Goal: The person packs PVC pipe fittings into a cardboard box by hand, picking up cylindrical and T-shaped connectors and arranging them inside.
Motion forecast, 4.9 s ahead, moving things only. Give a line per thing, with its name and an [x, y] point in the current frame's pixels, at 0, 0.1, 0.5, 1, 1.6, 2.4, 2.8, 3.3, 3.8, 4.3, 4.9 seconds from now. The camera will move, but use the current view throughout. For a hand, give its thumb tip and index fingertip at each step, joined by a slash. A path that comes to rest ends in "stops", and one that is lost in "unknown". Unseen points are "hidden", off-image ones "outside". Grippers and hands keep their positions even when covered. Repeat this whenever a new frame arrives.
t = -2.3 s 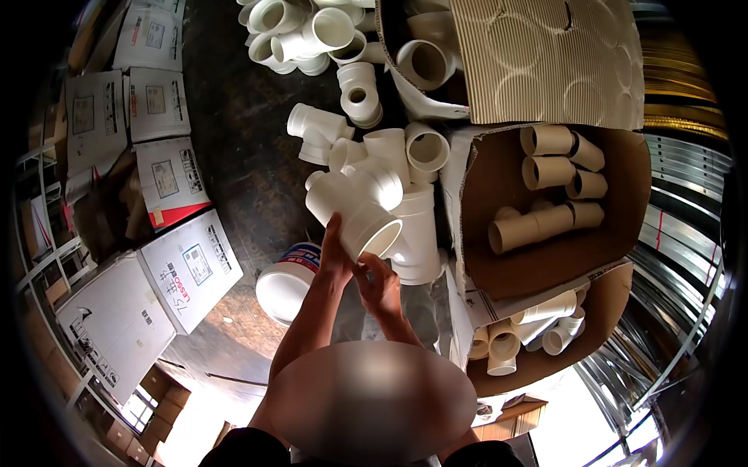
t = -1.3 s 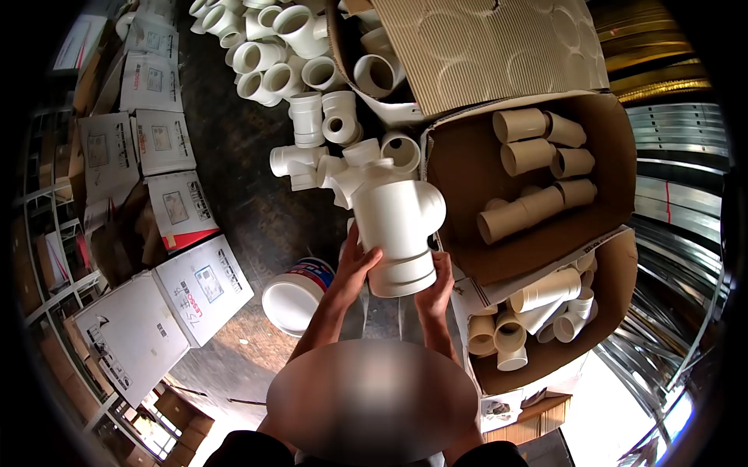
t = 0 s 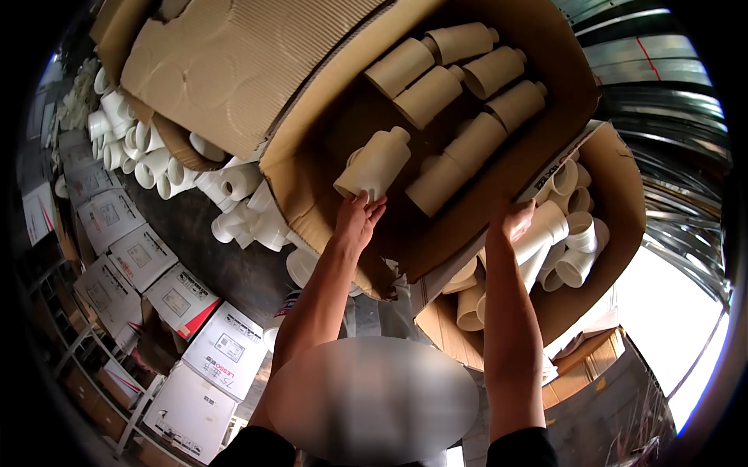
white PVC reducing tee fitting: [374, 165] [383, 165] [405, 158] stops
white PVC reducing tee fitting: [268, 212] [268, 212] [268, 212] [268, 212] [268, 212] [268, 212] [268, 212] [268, 212] [268, 212] [262, 213] [220, 239]
left hand: [366, 188]/[366, 185] [370, 189]/[371, 186] [380, 181]/[386, 179] [388, 184]/[398, 183] [410, 212]/[415, 211] [362, 235]/[368, 228] [252, 248]/[255, 241] [216, 244]/[215, 239] [251, 236]/[253, 235] [259, 232]/[263, 233] [220, 277]/[225, 271]
right hand: [509, 191]/[531, 193] [511, 191]/[526, 198] [512, 194]/[530, 199] [508, 191]/[528, 196] [507, 191]/[528, 195] [400, 217]/[413, 197] [250, 247]/[249, 238] [258, 269]/[259, 258] [259, 265]/[263, 258] [276, 277]/[279, 270] [245, 268]/[273, 251]

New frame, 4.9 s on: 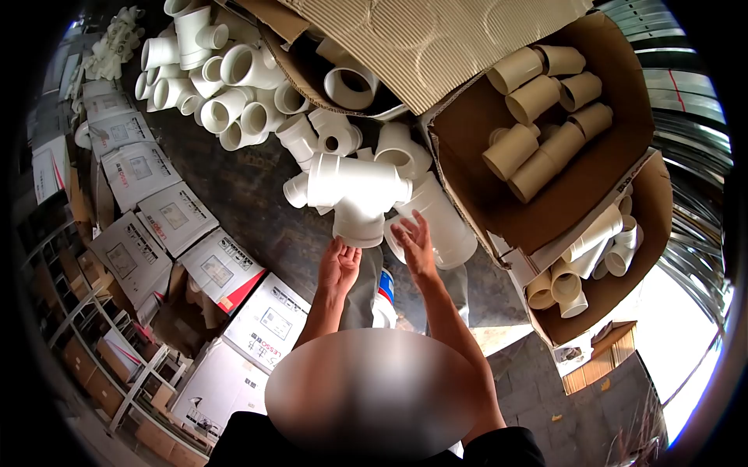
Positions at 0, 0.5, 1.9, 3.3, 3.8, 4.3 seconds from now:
white PVC reducing tee fitting: [356, 193] [500, 182] [503, 127] [481, 90] stops
left hand: [336, 238]/[341, 232] [441, 224]/[450, 211] [485, 144]/[479, 143] [463, 114]/[450, 121] [512, 163]/[503, 142] [513, 186]/[509, 179]
right hand: [396, 226]/[413, 213] [541, 218]/[538, 202] [586, 207]/[588, 215] stops

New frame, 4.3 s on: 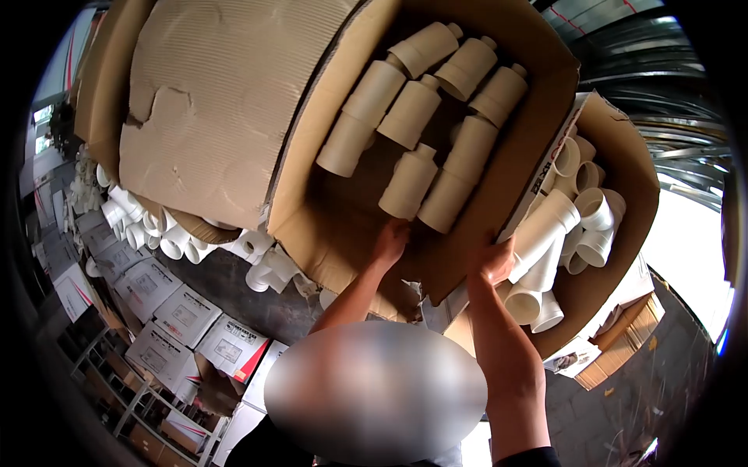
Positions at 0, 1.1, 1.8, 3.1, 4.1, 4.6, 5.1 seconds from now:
white PVC reducing tee fitting: [291, 241] [291, 241] [291, 238] [246, 329] [355, 197] [360, 176] [367, 189]
left hand: [408, 230]/[406, 221] [275, 291]/[280, 290] [271, 246]/[285, 243] [230, 358]/[228, 346] [345, 228]/[346, 221] [349, 207]/[350, 205] [360, 224]/[360, 217]
right hand: [495, 228]/[504, 234] [292, 318]/[291, 310] [316, 319]/[316, 309] [285, 344]/[291, 338] [479, 244]/[490, 245] stops

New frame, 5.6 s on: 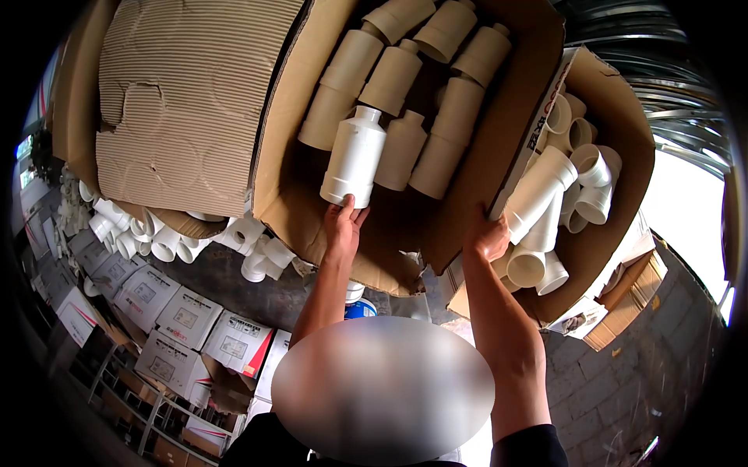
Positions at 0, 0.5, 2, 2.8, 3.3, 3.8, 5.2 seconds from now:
white PVC reducing tee fitting: [354, 158] [350, 154] [353, 156] [356, 143] stops
left hand: [349, 195]/[348, 189] [345, 182]/[341, 179] [321, 183]/[335, 176] [325, 168]/[343, 159] [328, 163]/[343, 161] [370, 216]/[375, 214] [281, 260]/[283, 257]
right hand: [480, 201]/[491, 209] [483, 202]/[493, 211] [485, 202]/[492, 210] [485, 203]/[493, 212] [484, 202]/[491, 211] [480, 207]/[504, 208] [287, 299]/[284, 292]

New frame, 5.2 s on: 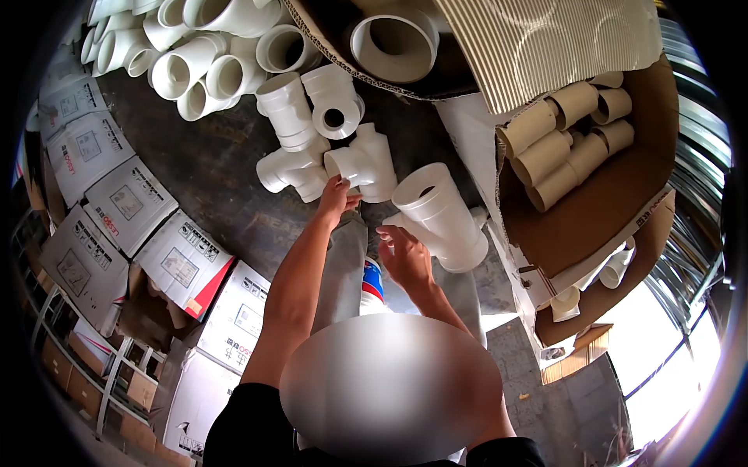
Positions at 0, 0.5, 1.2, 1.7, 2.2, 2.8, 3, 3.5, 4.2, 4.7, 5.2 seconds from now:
white PVC reducing tee fitting: [365, 165] [345, 192] [554, 250] [548, 231] [531, 218] [514, 203] [511, 199] [507, 194] [517, 197] stops
left hand: [348, 180]/[348, 177] [320, 210]/[324, 209] [516, 219]/[528, 222] [556, 215]/[511, 188] [553, 203]/[515, 185] [532, 187]/[496, 165] [530, 183]/[494, 164] [523, 180]/[484, 159] [541, 242]/[540, 225] [384, 231]/[382, 228] [306, 204]/[306, 201]
right hand: [385, 244]/[382, 231] [392, 262]/[392, 248] [572, 324]/[569, 321] [555, 273]/[548, 273] [591, 258]/[595, 256] [609, 242]/[632, 242] [608, 246]/[630, 237] [609, 245]/[627, 235] [606, 250]/[628, 237] [454, 250]/[453, 244] [360, 250]/[358, 238]

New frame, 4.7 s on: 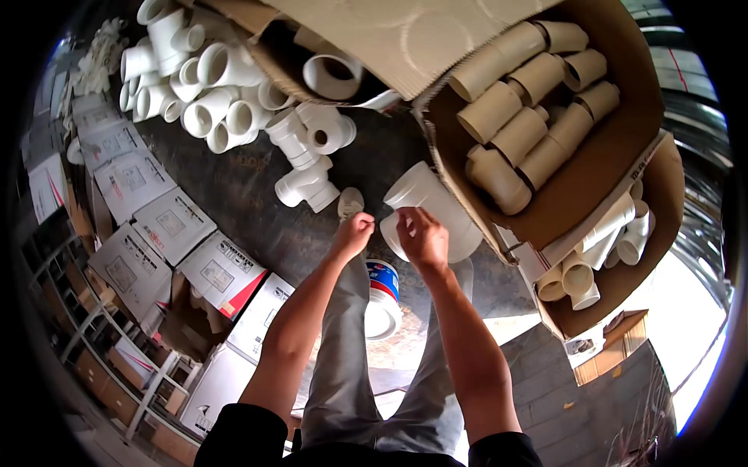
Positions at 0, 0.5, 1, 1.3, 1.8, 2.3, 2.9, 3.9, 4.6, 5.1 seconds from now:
white PVC reducing tee fitting: [326, 128] [326, 128] [317, 123] [323, 130] [335, 184] [436, 223] [534, 173] [476, 136] [470, 129] [457, 129]
left hand: [372, 224]/[372, 222] [311, 209]/[312, 208] [325, 144]/[328, 160] [325, 147]/[333, 158] [322, 220]/[328, 236] [361, 263]/[349, 283] [519, 188]/[485, 159] [488, 131]/[437, 118] [478, 125]/[426, 118] [468, 135]/[423, 135]
right hand: [405, 219]/[403, 214] [348, 238]/[348, 229] [334, 210]/[335, 201] [347, 206]/[348, 198] [379, 219]/[401, 198] [520, 224]/[509, 236] [565, 201]/[548, 204] [571, 219]/[590, 201] [573, 221]/[581, 205] [572, 219]/[580, 204]

